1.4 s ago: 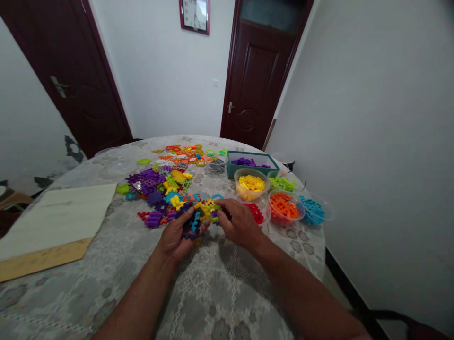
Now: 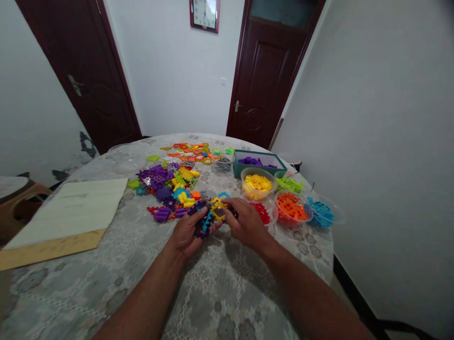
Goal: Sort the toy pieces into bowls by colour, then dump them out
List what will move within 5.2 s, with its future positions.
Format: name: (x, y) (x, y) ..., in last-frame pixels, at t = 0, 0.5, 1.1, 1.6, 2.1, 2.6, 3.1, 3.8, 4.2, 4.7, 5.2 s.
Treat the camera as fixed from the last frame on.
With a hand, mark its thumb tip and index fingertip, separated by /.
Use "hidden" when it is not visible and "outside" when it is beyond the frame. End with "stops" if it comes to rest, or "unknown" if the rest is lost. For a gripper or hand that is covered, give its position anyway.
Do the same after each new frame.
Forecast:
clear bowl of grey pieces: (223, 165) (223, 165) (223, 165) (223, 165) (223, 165) (221, 168) (221, 170) (224, 183) stops
handful of purple, blue and yellow pieces: (205, 221) (207, 224) (211, 229) (208, 228) (202, 220) (199, 219) (192, 218) (200, 218) (202, 221) (201, 222) (207, 230)
yellow toy piece: (219, 212) (262, 185) hidden hidden hidden hidden hidden hidden hidden hidden hidden
grey gear piece: hidden (220, 218) (225, 221) (221, 219) (213, 211) (209, 208) (202, 205) (210, 208) (220, 201) (222, 182) hidden
blue square toy piece: (207, 222) (209, 227) (213, 231) (211, 230) (204, 225) (201, 222) (195, 221) (201, 222) (203, 224) (202, 222) (208, 228)
left hand: (209, 210)/(207, 203) (214, 214)/(210, 208) (221, 221)/(221, 211) (217, 218)/(217, 213) (206, 211)/(205, 204) (203, 208)/(201, 203) (197, 205)/(193, 202) (205, 208)/(202, 203) (207, 209)/(206, 202) (194, 202)/(209, 204) (210, 207)/(218, 211)
right hand: (227, 211)/(219, 203) (267, 186)/(263, 175) (232, 205)/(229, 200) (242, 189)/(242, 186) (229, 157)/(225, 153) (223, 176)/(222, 171) (220, 177)/(221, 171) (223, 196)/(217, 191) (226, 198)/(220, 194) (226, 185)/(219, 177) (213, 220)/(206, 218)

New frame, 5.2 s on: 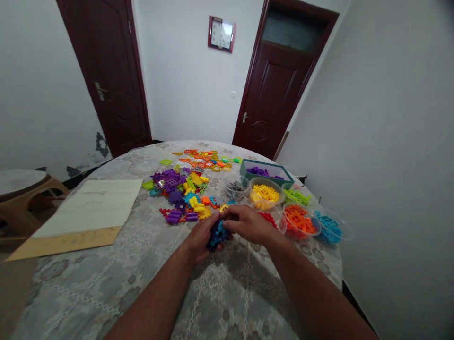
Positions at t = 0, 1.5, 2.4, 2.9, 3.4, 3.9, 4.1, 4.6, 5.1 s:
handful of purple, blue and yellow pieces: (219, 234) (211, 233) (220, 223) (224, 226) hidden hidden hidden hidden hidden
stack of mixed-colour toy pieces: hidden hidden hidden hidden (203, 212) (203, 212) (202, 210) (203, 212) (212, 215)
blue square toy piece: (220, 232) (239, 219) hidden hidden hidden hidden hidden hidden hidden
left hand: (222, 212)/(229, 217) (221, 218)/(225, 209) (228, 217)/(226, 214) (226, 216)/(225, 214) (179, 200)/(181, 201) (185, 208)/(173, 198) (189, 211)/(182, 205) (199, 213)/(198, 206) (211, 213)/(208, 207)
right hand: (226, 225)/(218, 222) (248, 218)/(243, 216) (295, 220)/(290, 215) (232, 224)/(227, 222) (257, 178)/(255, 172) (218, 211)/(230, 201) (218, 210)/(229, 205) (214, 218)/(215, 210) (227, 210)/(221, 204)

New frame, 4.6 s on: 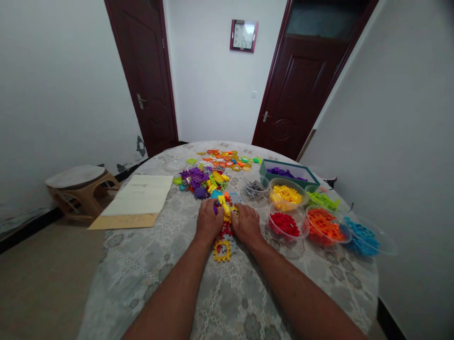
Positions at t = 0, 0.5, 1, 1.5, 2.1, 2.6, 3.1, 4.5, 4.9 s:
stack of mixed-colour toy pieces: (224, 206) (232, 209) (236, 216) (224, 214) (210, 208) (208, 204) (212, 203) (220, 208) (224, 210)
orange gear piece: hidden hidden hidden hidden hidden (210, 195) (209, 196) (217, 199) (220, 200)
yellow gear piece: hidden hidden hidden hidden hidden hidden (213, 210) (218, 215) (224, 217)
left hand: (220, 207)/(219, 200) (231, 207)/(229, 202) (237, 204)/(235, 201) unknown
right hand: (234, 212)/(235, 205) (246, 206)/(240, 201) (239, 206)/(237, 200) (229, 197)/(225, 192) (219, 186)/(216, 183) (223, 183)/(223, 179) (224, 182)/(222, 177) (284, 195)/(279, 187) (235, 220)/(230, 215)

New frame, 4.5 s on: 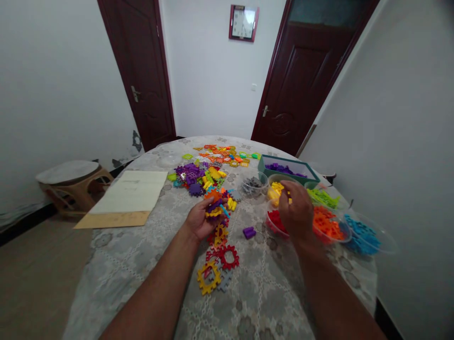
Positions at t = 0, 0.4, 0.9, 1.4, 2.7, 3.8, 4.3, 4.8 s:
stack of mixed-colour toy pieces: (215, 207) (219, 208) (220, 205) (221, 209) (228, 221) (225, 213) (222, 209) (219, 206)
thin blue toy piece: hidden (229, 212) (232, 204) (235, 205) hidden hidden hidden hidden
orange gear piece: (213, 196) (215, 198) (218, 196) (217, 199) (230, 210) (312, 202) (344, 224) (348, 228)
yellow gear piece: (214, 213) (219, 216) (220, 211) (222, 213) (227, 229) (225, 219) (222, 214) (219, 209)
left hand: (216, 200)/(222, 196) (221, 203)/(226, 200) (221, 203)/(225, 197) (224, 204)/(224, 199) (237, 216)/(238, 207) (231, 204)/(232, 198) unknown
right hand: (284, 193)/(278, 184) (231, 219)/(226, 214) (238, 211)/(235, 215) (246, 210)/(239, 210) (292, 224)/(285, 214) (317, 215)/(316, 204) (357, 226)/(355, 222) (304, 227)/(298, 220)

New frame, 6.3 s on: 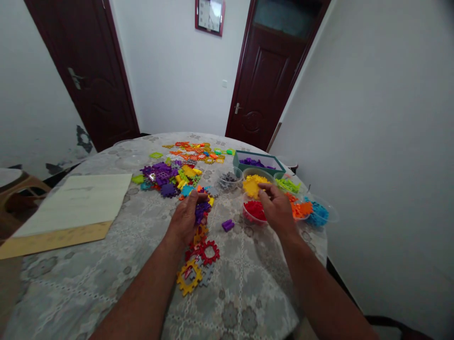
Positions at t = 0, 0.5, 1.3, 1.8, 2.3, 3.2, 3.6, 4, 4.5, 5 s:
orange lattice piece: hidden hidden (286, 199) (258, 203) hidden hidden hidden hidden hidden hidden
purple square frame piece: (202, 210) (201, 211) (202, 211) (201, 211) (204, 212) (232, 221) (262, 151) hidden hidden hidden
small purple toy piece: hidden hidden hidden hidden hidden (205, 215) (201, 210) (205, 210) (225, 201) hidden
left hand: (197, 189)/(207, 199) (198, 188)/(206, 197) (199, 189)/(207, 198) (197, 188)/(207, 198) (195, 189)/(210, 198) (205, 215)/(211, 195) (205, 215)/(206, 192) (210, 214)/(211, 193) (209, 201)/(204, 191) (183, 188)/(182, 187)
right hand: (260, 191)/(257, 187) (271, 198)/(265, 193) (293, 190)/(292, 188) (269, 196)/(265, 196) (244, 214)/(239, 208) (239, 216)/(238, 220) (267, 158)/(267, 151) (214, 218)/(205, 207) (229, 199)/(224, 199) (238, 195)/(231, 191)

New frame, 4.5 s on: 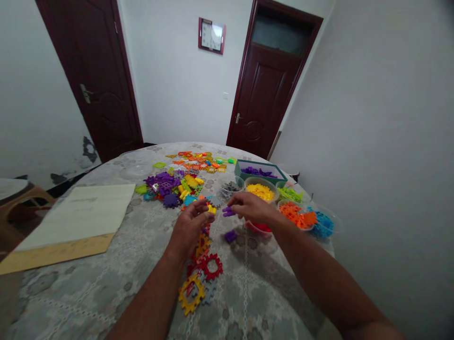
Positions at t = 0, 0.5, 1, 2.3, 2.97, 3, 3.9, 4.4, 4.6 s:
purple double-tube block: (231, 236) (231, 236) hidden (223, 233) stops
yellow square frame piece: (192, 294) (192, 294) (195, 291) hidden (211, 225) (211, 225) (209, 229) stops
red gear ring: (211, 266) (211, 266) (211, 266) (215, 233) (214, 236) (214, 236) (214, 231) (213, 228) (212, 226)
left hand: (212, 212)/(207, 201) (187, 199)/(186, 198) (208, 305)/(200, 234) (222, 242)/(216, 229) (215, 238)/(213, 232) (214, 238)/(212, 232) (212, 234)/(215, 216) (211, 235)/(210, 226) (210, 235)/(208, 226)
right hand: (232, 209)/(227, 210) (241, 205)/(234, 201) (234, 240)/(226, 233) (225, 239)/(221, 233) stops

